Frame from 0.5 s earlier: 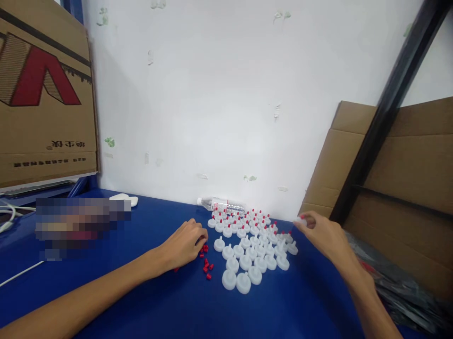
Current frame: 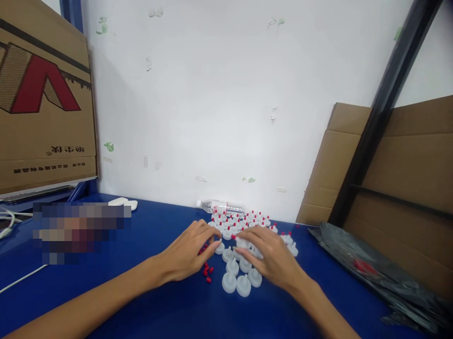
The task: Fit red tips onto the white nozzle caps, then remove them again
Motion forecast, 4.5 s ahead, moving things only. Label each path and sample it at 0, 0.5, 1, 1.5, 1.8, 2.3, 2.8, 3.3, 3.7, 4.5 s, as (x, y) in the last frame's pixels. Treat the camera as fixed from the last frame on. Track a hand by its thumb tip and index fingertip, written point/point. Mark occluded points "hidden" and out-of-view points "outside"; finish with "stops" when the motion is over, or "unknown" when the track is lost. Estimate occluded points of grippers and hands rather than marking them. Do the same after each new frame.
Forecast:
white nozzle cap: (243, 243) (232, 253) (292, 226) (294, 262) stops
white nozzle cap: hidden hidden hidden (289, 240) (289, 239) (291, 226) (275, 220) (232, 253) (229, 257) (290, 220)
small red tip: hidden hidden hidden hidden hidden hidden (269, 220) (224, 250) (221, 253) hidden
left hand: (219, 243)/(221, 241) (224, 249)/(216, 264) (216, 242)/(212, 252) (214, 244)/(219, 244) (215, 246)/(215, 249) (215, 244)/(211, 254) (216, 241)/(213, 252) (225, 255)/(222, 248) (225, 258)/(223, 259) (210, 227)/(208, 235)
right hand: (240, 250)/(237, 238) (235, 257)/(226, 248) (290, 224)/(293, 227) (292, 236)/(293, 242) (287, 230)/(284, 235) (292, 218)/(291, 227) (274, 222)/(276, 217) (232, 261)/(223, 248) (229, 266)/(220, 244) (288, 216)/(288, 218)

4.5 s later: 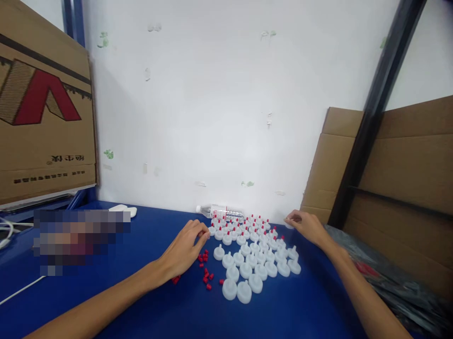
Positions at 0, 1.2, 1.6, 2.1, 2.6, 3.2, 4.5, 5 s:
white nozzle cap: (290, 223) (290, 247) hidden hidden hidden hidden hidden hidden
white nozzle cap: hidden (274, 218) (236, 230) (222, 241) (258, 213) (280, 237) hidden hidden
white nozzle cap: hidden hidden hidden hidden hidden hidden (275, 241) (269, 220)
left hand: (210, 232)/(208, 241) (210, 253)/(211, 258) (217, 245)/(217, 246) (217, 247)/(211, 256) (214, 238)/(204, 255) (211, 237)/(208, 251) (211, 246)/(212, 250) (212, 256)/(216, 256)
right hand: (287, 219)/(288, 222) (276, 214)/(275, 214) (234, 235)/(229, 235) (222, 249)/(216, 243) (261, 216)/(256, 213) (278, 226)/(278, 227) (274, 237)/(273, 235) (264, 218)/(263, 217)

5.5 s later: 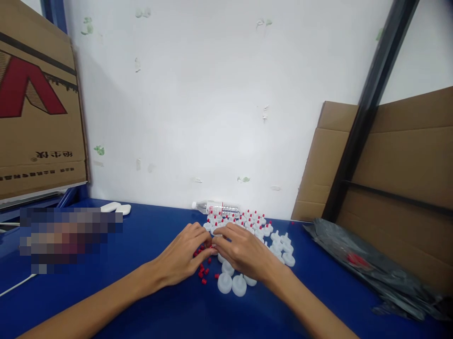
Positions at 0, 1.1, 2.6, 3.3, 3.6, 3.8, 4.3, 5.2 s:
white nozzle cap: (218, 238) (270, 233) hidden hidden hidden hidden hidden hidden
white nozzle cap: hidden hidden (189, 233) (221, 243) (220, 242) (249, 218) (238, 233) hidden
left hand: (215, 248)/(209, 252) (208, 243)/(213, 244) (193, 227)/(195, 225) (217, 242)/(211, 245) (209, 238)/(207, 246) (202, 225)/(194, 237) (204, 238)/(207, 241) (207, 247)/(205, 251)
right hand: (217, 247)/(214, 246) (270, 234)/(268, 233) (255, 218)/(254, 223) (215, 249)/(215, 242) (217, 245)/(219, 242) (244, 220)/(242, 216) (230, 230)/(232, 233) (235, 229)/(244, 245)

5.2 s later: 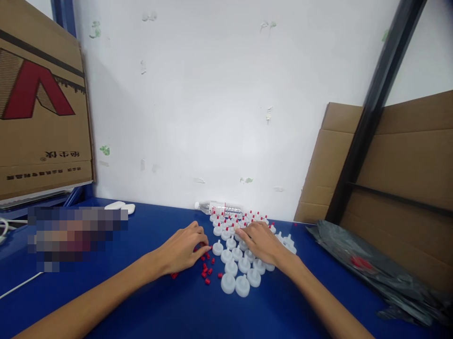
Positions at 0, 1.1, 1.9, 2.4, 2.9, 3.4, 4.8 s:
white nozzle cap: hidden hidden hidden (250, 234) (222, 239) (241, 224) hidden
left hand: (211, 247)/(208, 251) (213, 231)/(203, 247) (209, 240)/(208, 248) (210, 245)/(208, 249) (216, 242)/(212, 242) (210, 228)/(201, 248) (220, 224)/(220, 225)
right hand: (238, 230)/(247, 246) (233, 236)/(226, 239) (243, 226)/(246, 239) (247, 226)/(256, 240) (224, 244)/(214, 239) (242, 227)/(236, 225) (241, 225)/(236, 224)

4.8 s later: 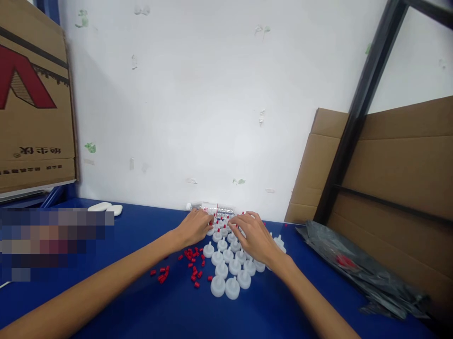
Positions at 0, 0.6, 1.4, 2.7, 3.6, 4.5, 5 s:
white nozzle cap: (212, 229) (204, 219) (205, 230) (197, 238) stops
white nozzle cap: hidden hidden hidden hidden (216, 228) (213, 228) (204, 223)
left hand: (212, 225)/(211, 227) (198, 213)/(197, 223) (203, 237)/(205, 227) (203, 221)/(200, 234) (188, 234)/(190, 237) (200, 222)/(199, 226) (204, 219)/(195, 235)
right hand: (233, 226)/(227, 225) (207, 222)/(203, 221) (206, 229)/(204, 230) (204, 236)/(205, 237) (217, 224)/(219, 230) (212, 230)/(209, 227) (207, 233)/(201, 236)

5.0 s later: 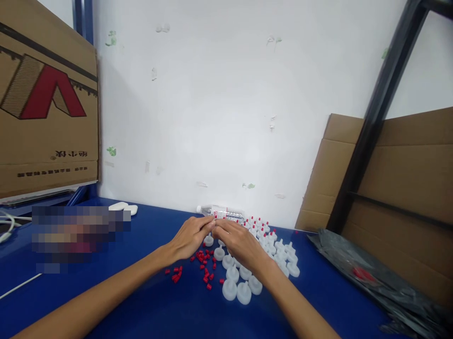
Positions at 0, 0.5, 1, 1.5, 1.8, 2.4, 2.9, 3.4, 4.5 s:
white nozzle cap: (217, 226) (218, 218) (235, 229) hidden hidden hidden hidden hidden hidden
white nozzle cap: hidden hidden hidden hidden (244, 230) (232, 226) (223, 233) (248, 219) hidden
left hand: (216, 222)/(207, 237) (204, 210)/(196, 226) (199, 229)/(198, 235) (198, 233)/(199, 234) (192, 238)/(196, 239) (208, 224)/(205, 232) (218, 229)/(213, 239) (202, 208)/(195, 224) (193, 242)/(188, 249)
right hand: (219, 235)/(213, 238) (227, 224)/(218, 224) (233, 225)/(236, 237) (243, 217)/(245, 227) (240, 223)/(248, 236) (228, 230)/(225, 219) (218, 238)/(218, 232) (246, 218)/(243, 219) (238, 226)/(237, 233)

